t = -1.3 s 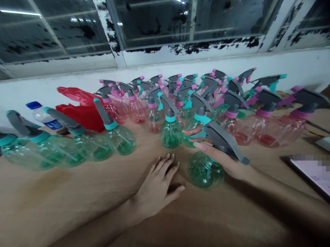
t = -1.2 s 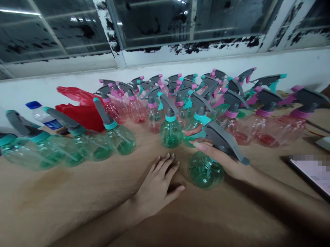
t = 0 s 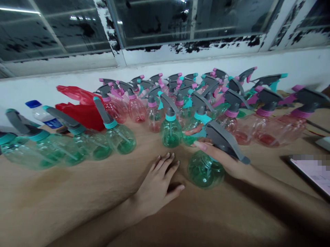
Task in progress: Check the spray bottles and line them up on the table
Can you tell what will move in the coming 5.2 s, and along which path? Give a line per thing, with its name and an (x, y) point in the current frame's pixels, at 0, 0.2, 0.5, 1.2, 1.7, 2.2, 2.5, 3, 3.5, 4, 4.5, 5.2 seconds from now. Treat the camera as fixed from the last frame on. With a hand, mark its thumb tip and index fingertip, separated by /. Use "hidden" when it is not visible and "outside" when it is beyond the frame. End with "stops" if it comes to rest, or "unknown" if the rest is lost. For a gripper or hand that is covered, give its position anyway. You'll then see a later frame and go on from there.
green spray bottle with grey and teal trigger: (208, 161) (208, 160) (208, 161) (209, 163) (209, 163) (209, 163) (209, 163) (209, 163) (212, 172) (210, 172) (208, 172) (172, 165)
right hand: (196, 146)/(192, 138) (195, 146)/(192, 138) (195, 145)/(193, 138) (198, 146)/(195, 143) (196, 147)/(194, 140) (196, 148)/(192, 140) (195, 147)/(194, 141) (195, 148)/(193, 141) (195, 157)/(195, 156) (194, 165)/(186, 141) (198, 177)/(195, 139) (168, 174)/(173, 150)

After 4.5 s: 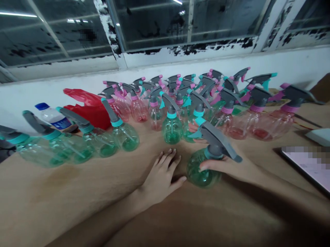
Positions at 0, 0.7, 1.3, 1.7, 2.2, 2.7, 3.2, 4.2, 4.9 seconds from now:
green spray bottle with grey and teal trigger: (207, 161) (175, 157) (150, 138) (148, 133) (147, 129) stops
green spray bottle with grey and teal trigger: (172, 124) (172, 124) (172, 124) (172, 124) (172, 124) (172, 124) (171, 128) (213, 179) (207, 161)
left hand: (185, 178)/(180, 158) (164, 203)/(164, 180) (153, 184)/(154, 169) (153, 180)/(154, 165) (153, 181)/(154, 166) (152, 180)/(153, 165) (149, 177)/(153, 164) (216, 203)/(206, 162) (201, 188)/(191, 152)
right hand: (198, 166)/(195, 132) (172, 164)/(175, 144) (143, 139)/(153, 123) (142, 133)/(149, 121) (147, 139)/(153, 119) (178, 131)/(182, 120) (166, 130)/(176, 120) (200, 170)/(197, 146) (194, 145)/(188, 138)

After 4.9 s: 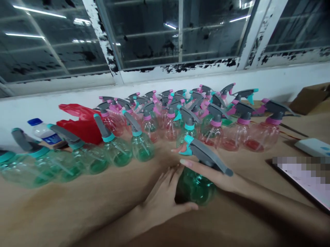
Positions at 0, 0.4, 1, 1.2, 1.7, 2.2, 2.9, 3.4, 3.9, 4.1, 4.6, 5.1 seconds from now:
green spray bottle with grey and teal trigger: (199, 178) (189, 164) (187, 165) (189, 165) (188, 165) (180, 166) (183, 161) (183, 158) stops
left hand: (196, 208)/(185, 166) (186, 201)/(181, 172) (186, 202)/(181, 174) (186, 201)/(181, 174) (186, 200)/(181, 173) stops
right hand: (183, 162)/(178, 154) (184, 160)/(178, 153) (184, 161)/(176, 152) (185, 160)/(176, 152) (185, 160)/(178, 152) (185, 159)/(179, 152) (191, 154)/(190, 160) (190, 156)/(182, 150) (189, 159)/(182, 148) (190, 161)/(183, 148) (192, 161)/(181, 144) (188, 160)/(186, 158)

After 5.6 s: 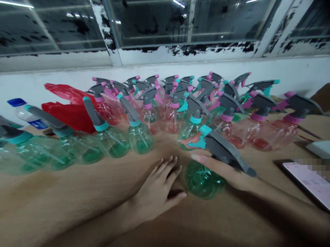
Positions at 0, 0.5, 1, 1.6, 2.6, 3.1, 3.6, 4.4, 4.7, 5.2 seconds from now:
right hand: (193, 158)/(189, 147) (192, 164)/(183, 146) (193, 164)/(184, 143) (192, 164)/(185, 146) (194, 147)/(191, 147) (192, 152)/(189, 138) (192, 151)/(189, 139) (193, 151)/(188, 140) (194, 150)/(190, 141) (199, 148)/(197, 155)

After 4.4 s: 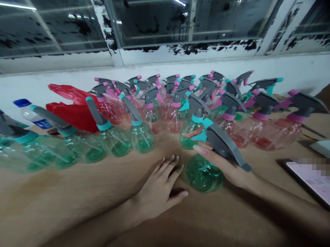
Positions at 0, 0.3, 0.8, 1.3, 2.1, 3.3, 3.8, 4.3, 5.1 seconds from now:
green spray bottle with grey and teal trigger: (207, 163) (207, 163) (211, 167) (209, 165) (210, 165) (210, 169) (209, 167) (210, 168) (193, 158)
left hand: (188, 196)/(183, 167) (187, 195)/(183, 167) (187, 196)/(183, 167) (187, 195)/(183, 167) (187, 195)/(183, 168) (186, 195)/(182, 167) (186, 194)/(183, 166) (185, 193)/(182, 166) (178, 183)/(174, 166)
right hand: (195, 150)/(190, 139) (196, 149)/(192, 139) (201, 147)/(199, 154) (199, 150)/(195, 142) (198, 149)/(194, 140) (195, 157)/(195, 156) (195, 162)/(186, 142) (198, 161)/(193, 156) (193, 168)/(196, 148)

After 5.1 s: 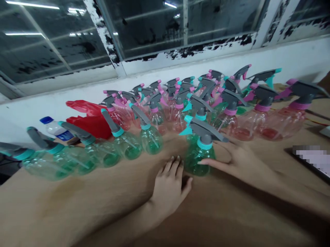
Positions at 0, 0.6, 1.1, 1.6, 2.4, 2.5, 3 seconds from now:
green spray bottle with grey and teal trigger: (201, 153) (174, 134) (173, 130) stops
green spray bottle with grey and teal trigger: (197, 119) (197, 119) (197, 119) (197, 119) (200, 126) (204, 129) (241, 179)
left hand: (189, 179)/(184, 163) (183, 187)/(180, 172) (182, 187)/(181, 169) (180, 184)/(181, 169) (181, 182)/(183, 169) (181, 183)/(184, 170) (209, 206)/(199, 168)
right hand: (202, 162)/(202, 144) (168, 136)/(176, 126) (170, 133)/(177, 118) (209, 133)/(205, 130) (193, 124)/(200, 120) (196, 128)/(204, 122) (219, 179)/(222, 157)

